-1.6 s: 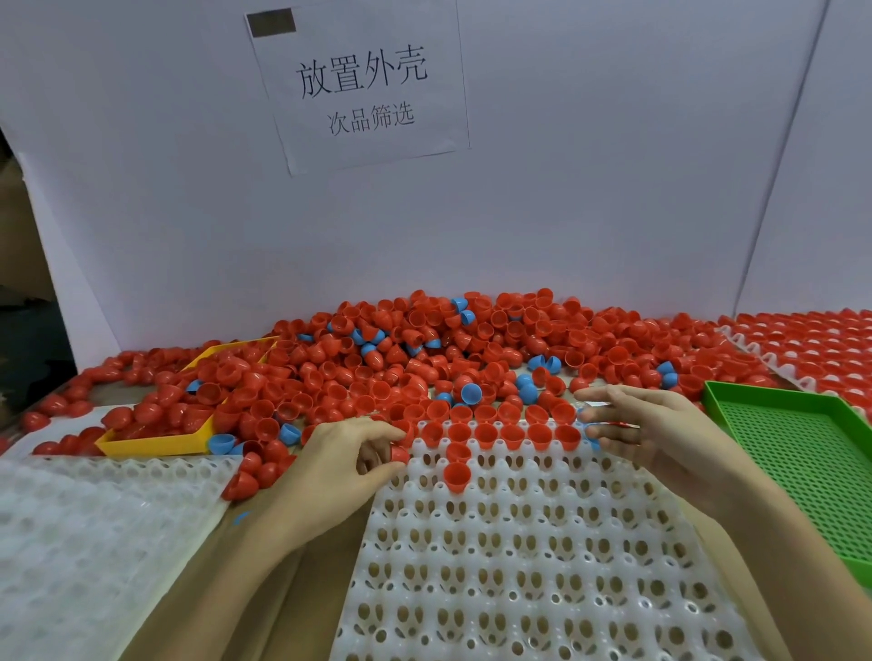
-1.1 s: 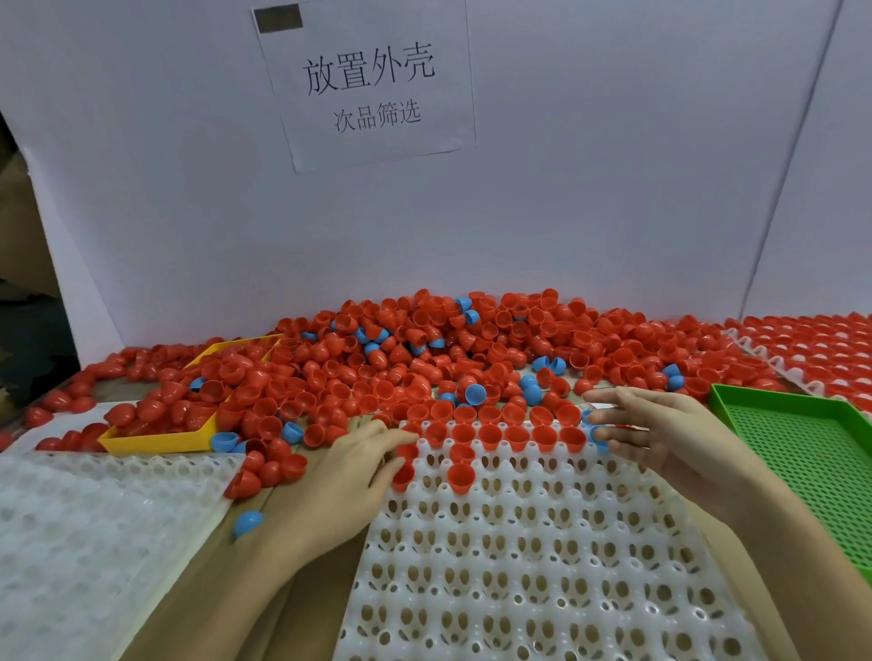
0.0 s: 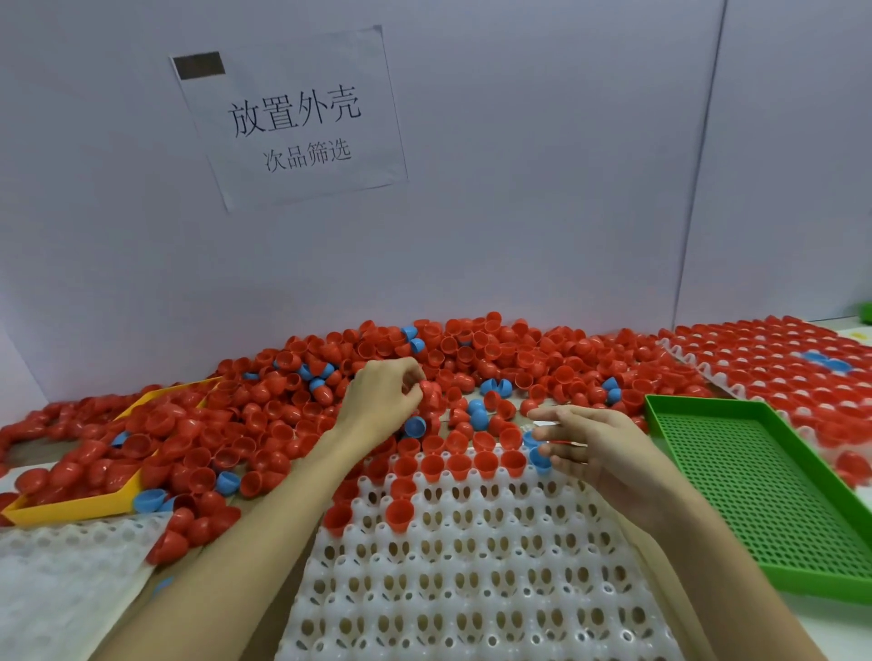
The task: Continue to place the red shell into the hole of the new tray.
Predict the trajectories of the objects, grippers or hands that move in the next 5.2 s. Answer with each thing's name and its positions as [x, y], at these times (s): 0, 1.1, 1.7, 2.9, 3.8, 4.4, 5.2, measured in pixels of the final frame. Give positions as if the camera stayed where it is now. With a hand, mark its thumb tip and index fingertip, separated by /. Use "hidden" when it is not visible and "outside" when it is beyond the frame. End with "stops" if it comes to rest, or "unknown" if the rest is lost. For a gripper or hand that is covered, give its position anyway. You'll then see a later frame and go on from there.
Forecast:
bunch of red shells: [428, 393] [422, 481] [353, 514] [361, 514] stops
bunch of red shells: hidden hidden hidden [347, 427] [405, 503] [399, 483] [415, 518]
left hand: [416, 382]/[423, 379] [440, 474]/[437, 460] [378, 495]/[389, 480] [358, 438]/[352, 433] [404, 492]/[395, 472] [409, 496]/[404, 484] [402, 497]/[401, 447]
right hand: [553, 413]/[527, 418] [455, 481]/[451, 453] [548, 400]/[527, 408] [557, 403]/[536, 409] [432, 505]/[409, 473] [435, 490]/[431, 484] [550, 411]/[537, 415]

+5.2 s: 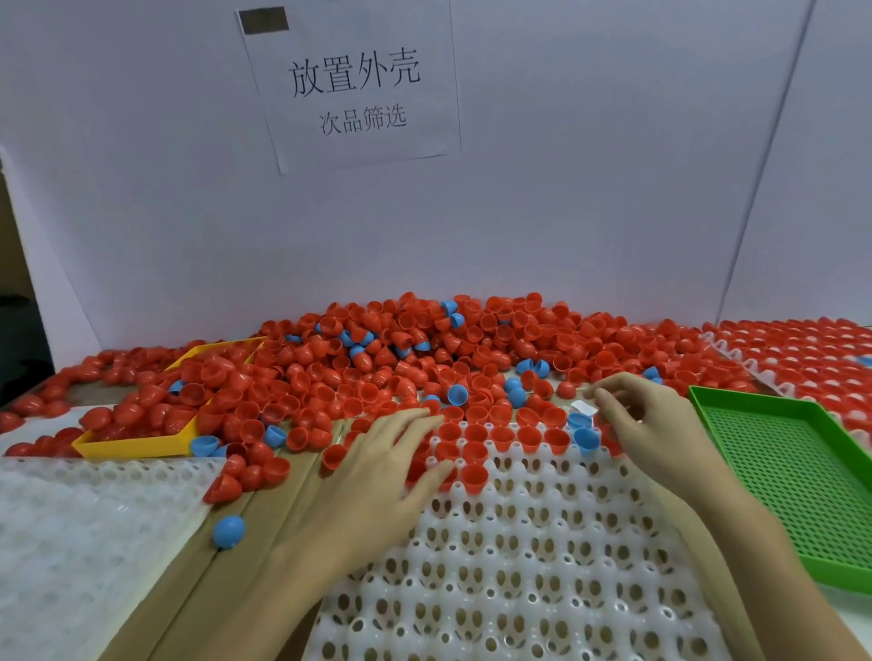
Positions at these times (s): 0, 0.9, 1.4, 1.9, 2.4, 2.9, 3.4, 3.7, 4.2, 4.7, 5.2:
bunch of red shells: hidden hidden [469, 381] [472, 398] [491, 435] [484, 442] [493, 444] [493, 443] [480, 436] [435, 417] [331, 406]
red plastic shell: hidden hidden hidden hidden hidden hidden [508, 434] [509, 430] [517, 407] [521, 414] [329, 325]
left hand: [453, 460]/[450, 414] [443, 434]/[432, 408] [468, 382]/[474, 378] [475, 401]/[478, 395] [473, 438]/[476, 435] [467, 428]/[477, 440] [475, 427]/[476, 444] [476, 415]/[487, 445] [491, 444]/[499, 415] [447, 414]/[445, 400] [349, 383]/[341, 383]
right hand: [599, 392]/[585, 395] [617, 410]/[609, 425] [617, 409]/[609, 424] [628, 409]/[620, 417] [511, 461]/[491, 411] [509, 445]/[487, 402] [513, 455]/[503, 428] [512, 450]/[498, 426] [527, 412]/[501, 408] [530, 412]/[504, 402] [316, 339]/[323, 328]

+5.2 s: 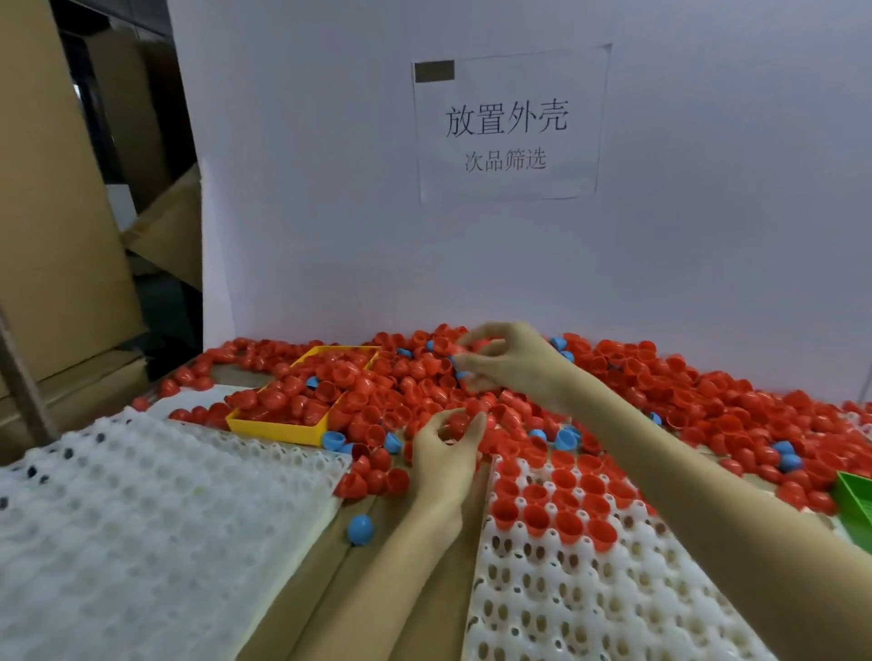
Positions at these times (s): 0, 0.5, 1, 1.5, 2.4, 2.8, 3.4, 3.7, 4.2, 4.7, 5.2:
bunch of red shells: [458, 425] [460, 406] [574, 446] [588, 449] [562, 550] [565, 551] [565, 547] [577, 522] [621, 480] [644, 530] [649, 529]
left hand: [481, 407]/[467, 405] [480, 399]/[473, 394] [562, 427]/[557, 412] [562, 428]/[577, 411] [581, 479]/[575, 484] [554, 540]/[575, 538] [549, 539]/[578, 550] [554, 508]/[586, 510] [612, 467]/[631, 466] [646, 530]/[648, 518] [635, 506]/[644, 504]
right hand: [459, 361]/[461, 351] [478, 384]/[465, 388] [583, 424]/[567, 413] [599, 427]/[588, 430] [629, 408]/[626, 407] [658, 420]/[643, 418] [739, 435]/[716, 433] [729, 439]/[709, 436] [742, 437]/[722, 434] stops

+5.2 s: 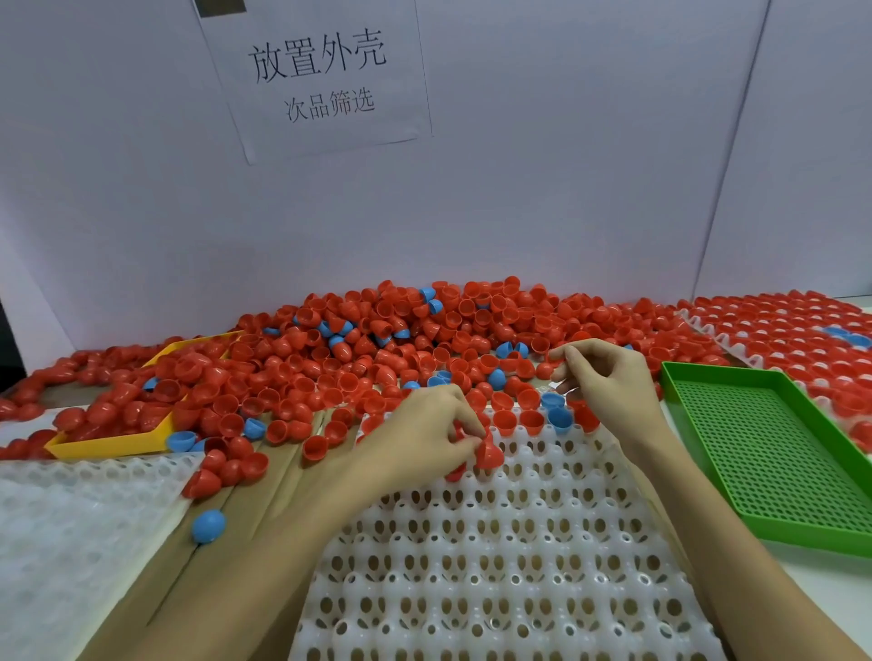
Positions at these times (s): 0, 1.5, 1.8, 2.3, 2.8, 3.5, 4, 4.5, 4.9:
bunch of red shells: hidden hidden hidden hidden [401, 385] [453, 388] [431, 399] [332, 394] hidden
red plastic shell: hidden hidden hidden hidden hidden [462, 404] [471, 388] [478, 386] [455, 408]
left hand: [477, 435]/[488, 430] [407, 404]/[406, 404] [394, 430]/[404, 423] [383, 357]/[399, 352] [393, 394]/[404, 386] [455, 398]/[457, 379] [420, 394]/[439, 388] [328, 386]/[332, 373] [226, 381]/[202, 352]
right hand: [570, 353]/[551, 353] [495, 400]/[495, 409] [505, 391]/[505, 399] [506, 389]/[506, 400] [519, 381]/[520, 395] [466, 426]/[467, 387] [485, 389]/[463, 393] [492, 382]/[471, 399] [463, 423]/[454, 409]

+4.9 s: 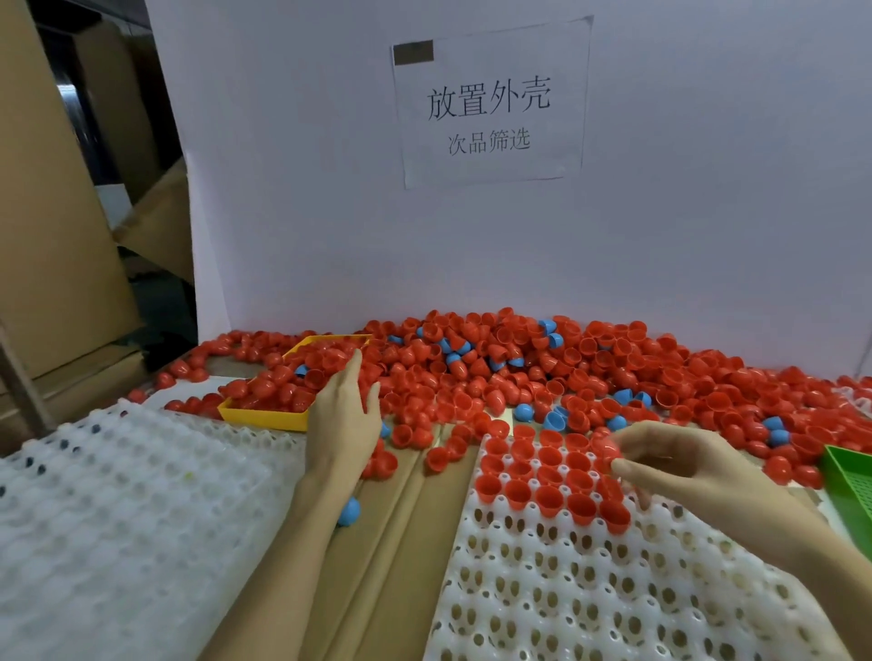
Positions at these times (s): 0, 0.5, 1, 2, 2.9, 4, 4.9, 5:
bunch of red shells: hidden hidden hidden [548, 397] [587, 427] [598, 458] [650, 511] [646, 509]
left hand: [374, 381]/[357, 351] [410, 400]/[413, 394] [451, 427]/[455, 410] [522, 401]/[553, 397] [562, 413]/[578, 390] [581, 469]/[589, 444] [538, 436]/[530, 403] [544, 443]/[533, 408]
right hand: [618, 468]/[604, 452] [525, 384]/[508, 358] [684, 427]/[655, 422] [709, 423]/[682, 414] [620, 460]/[602, 432] [625, 462]/[609, 447] [644, 511]/[644, 506] [639, 507]/[639, 504]

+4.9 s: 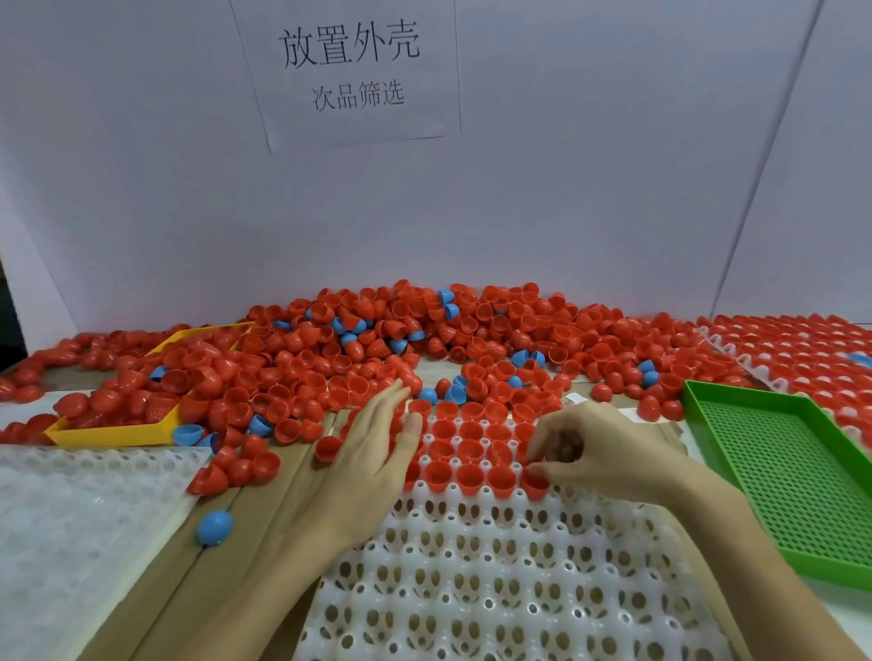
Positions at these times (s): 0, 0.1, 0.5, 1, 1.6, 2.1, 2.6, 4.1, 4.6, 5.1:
bunch of red shells: hidden hidden hidden hidden [479, 365] [479, 355] [502, 418] [563, 464] stops
left hand: [418, 414]/[416, 379] [425, 419]/[419, 383] [508, 493]/[519, 442] [492, 376]/[506, 382] [461, 373]/[477, 365] [461, 351]/[467, 339] [483, 426]/[479, 418] unknown
right hand: [530, 470]/[529, 466] [526, 466]/[525, 464] [557, 392]/[549, 406] [581, 372]/[572, 388] [578, 373]/[566, 388] [568, 374]/[557, 380] [522, 421]/[505, 399] [544, 473]/[546, 452] [625, 382]/[605, 356] [562, 362]/[556, 361]

